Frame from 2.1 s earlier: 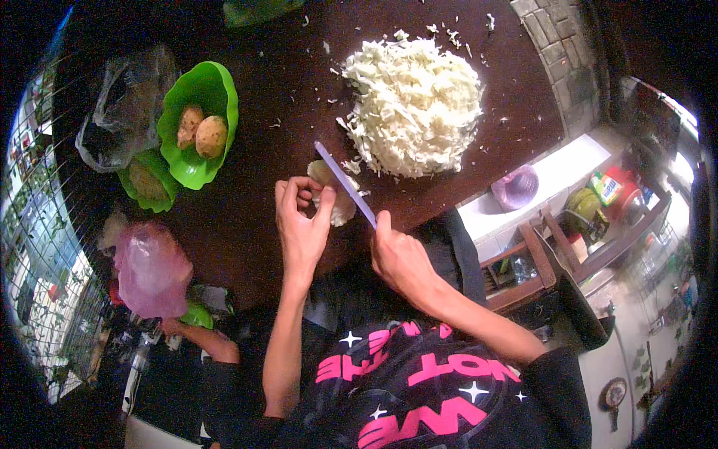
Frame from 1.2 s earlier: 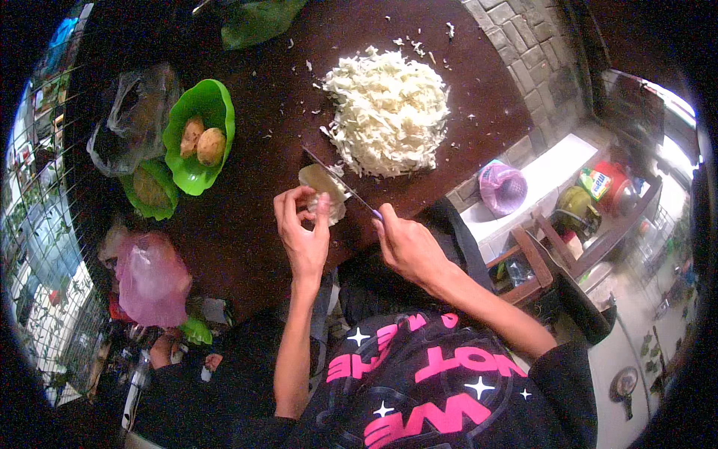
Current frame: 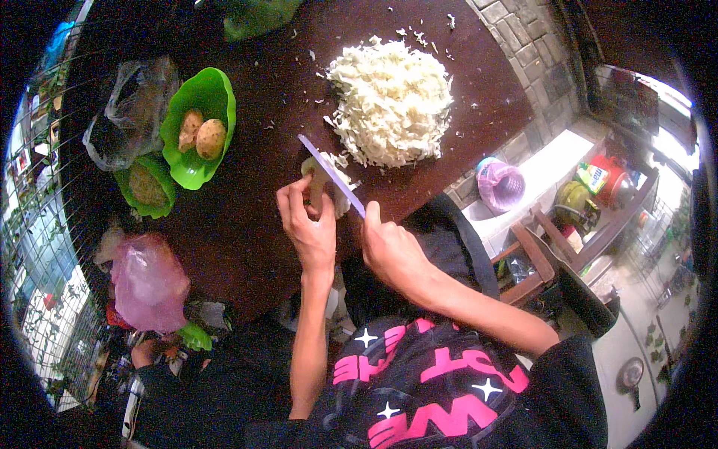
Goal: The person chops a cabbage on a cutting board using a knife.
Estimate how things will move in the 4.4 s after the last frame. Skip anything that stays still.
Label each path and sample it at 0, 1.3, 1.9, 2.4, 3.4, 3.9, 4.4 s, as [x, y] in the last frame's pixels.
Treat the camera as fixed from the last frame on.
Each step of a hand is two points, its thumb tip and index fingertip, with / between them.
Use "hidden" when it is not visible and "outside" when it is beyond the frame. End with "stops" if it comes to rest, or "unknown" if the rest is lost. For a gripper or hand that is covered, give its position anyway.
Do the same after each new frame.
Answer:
purple kitchen knife: [338, 181] [350, 184] [346, 183] [347, 184] [359, 180] [360, 183] [377, 168]
left hand: [323, 195]/[309, 179] [324, 192]/[309, 176] [324, 193]/[310, 177] [326, 190]/[310, 174] [337, 189]/[316, 173] [337, 188]/[317, 171] [340, 201]/[339, 180]
right hand: [370, 231]/[378, 222] [379, 234]/[385, 216] [381, 234]/[384, 219] [379, 231]/[383, 212] [380, 226]/[390, 219] [378, 229]/[386, 216] [392, 221]/[399, 211]

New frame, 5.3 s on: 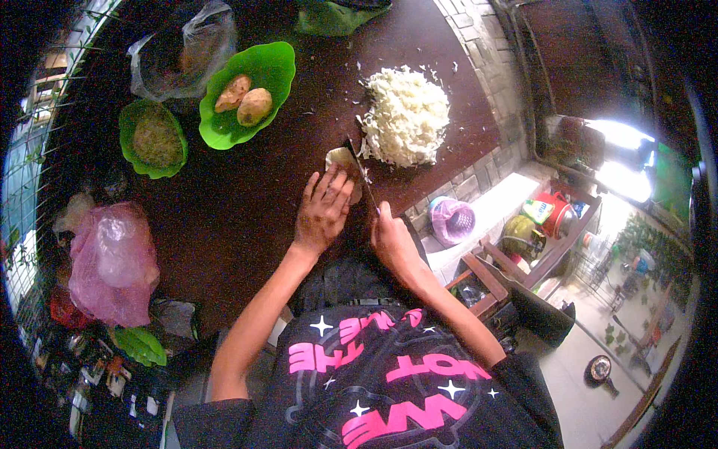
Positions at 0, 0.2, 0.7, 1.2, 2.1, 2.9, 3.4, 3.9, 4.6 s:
purple kitchen knife: [365, 180] [365, 180] [384, 172] [366, 174] [348, 178] [340, 179] [347, 194] [353, 185] [345, 181]
cabbage wedge: [344, 174] [342, 174] [339, 182] [343, 184] [366, 169] [367, 176] [379, 181] [386, 186] [391, 195]
left hand: [343, 202]/[349, 182] [344, 200]/[349, 180] [345, 199]/[352, 174] [349, 197]/[343, 171] [341, 203]/[330, 183] [332, 202]/[323, 182] [332, 196]/[326, 177] [332, 192]/[326, 170] [331, 190]/[325, 166]
right hand: [375, 223]/[382, 214] [375, 217]/[383, 213] [393, 209]/[400, 202] [380, 210]/[386, 204] [370, 220]/[376, 209] [364, 221]/[369, 212] [370, 234]/[376, 227] [375, 225]/[378, 218] [361, 226]/[366, 216]

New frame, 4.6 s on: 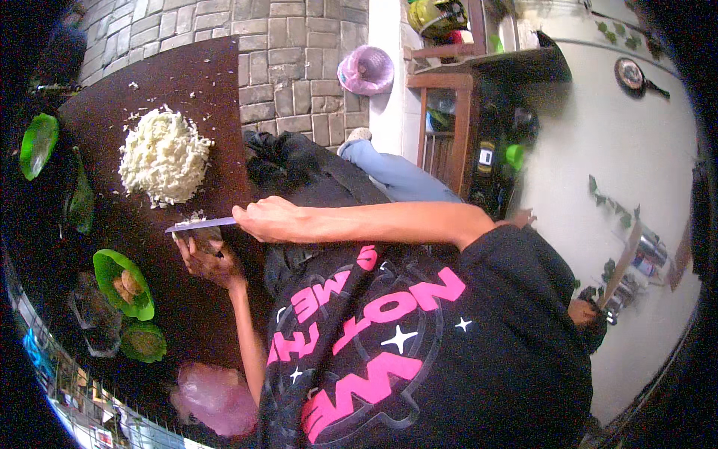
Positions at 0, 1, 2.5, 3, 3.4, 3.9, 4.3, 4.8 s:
purple kitchen knife: [206, 224] [208, 212] [189, 208] [194, 161] [177, 146] [173, 194] [168, 103] [173, 168]
cabbage wedge: [200, 235] [192, 243] [200, 324] [189, 329] stops
left hand: [210, 238]/[191, 234] [220, 231]/[199, 231] [211, 236]/[186, 241] [191, 211]/[169, 206] [182, 212]/[169, 211] [164, 213]/[172, 185] [170, 219]/[179, 205] [176, 195]/[176, 197]
right hand: [252, 225]/[249, 213] [252, 210]/[247, 201] [211, 192]/[214, 174] [231, 141]/[231, 113] [227, 128]/[242, 114] [204, 170]/[231, 165] [205, 92]/[233, 96] [199, 145]/[228, 134]

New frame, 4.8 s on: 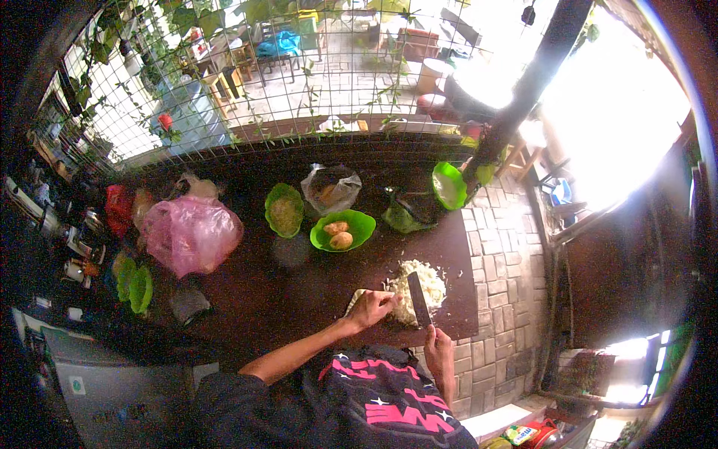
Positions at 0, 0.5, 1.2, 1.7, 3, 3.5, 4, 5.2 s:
purple kitchen knife: [421, 305] [412, 291] [430, 302] [433, 310] [438, 310] [398, 288] [394, 285] [371, 305]
cabbage wedge: [356, 302] [356, 302] [356, 302] [356, 302] [356, 302] [362, 302] [358, 286] [362, 284]
left hand: [399, 302]/[393, 300] [405, 324]/[422, 305] [403, 291]/[400, 292] [403, 300]/[421, 285] [383, 277]/[378, 277] [361, 309]/[355, 291] [351, 291]/[343, 274] [351, 311]/[354, 300]
right hand: [435, 326]/[433, 340] [425, 324]/[417, 337] [436, 326]/[427, 338] [434, 331]/[429, 340] [439, 333]/[433, 345] [407, 307]/[411, 316] [399, 307]/[403, 305] [375, 334]/[381, 331]

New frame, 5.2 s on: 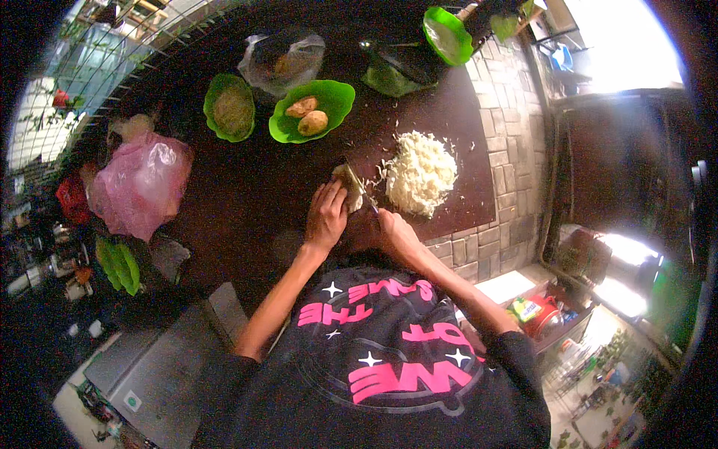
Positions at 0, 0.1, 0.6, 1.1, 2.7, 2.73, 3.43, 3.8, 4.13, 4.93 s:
purple kitchen knife: [363, 191] [367, 194] [369, 192] [358, 190] [352, 181] [352, 181] [351, 175] [352, 178] [360, 185] [359, 183]
cabbage wedge: [348, 187] [351, 186] [353, 187] [356, 187] [360, 190] stops
right hand: [374, 227]/[381, 220] [372, 222]/[380, 220] [387, 229]/[390, 216] [376, 229]/[380, 215] [367, 222]/[371, 208] [368, 221]/[372, 208] [370, 212]/[375, 201] [375, 214]/[379, 206] stops

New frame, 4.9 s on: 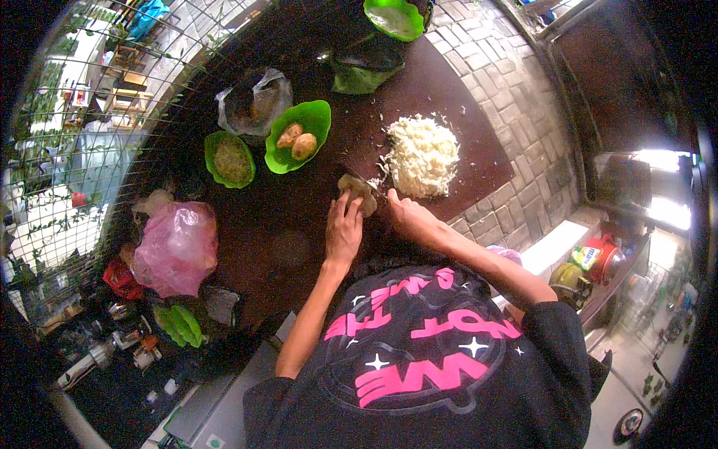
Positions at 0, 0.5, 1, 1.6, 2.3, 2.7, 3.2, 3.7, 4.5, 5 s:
purple kitchen knife: [368, 185] [362, 179] [361, 178] [368, 185] [359, 182] stops
right hand: [395, 212]/[396, 198] [392, 208]/[395, 199] [389, 206]/[391, 195] [397, 212]/[393, 198] [384, 210]/[386, 201] [383, 211]/[385, 202] [384, 210]/[387, 199] [380, 207]/[382, 192] [380, 210]/[382, 201] [385, 210]/[387, 196]

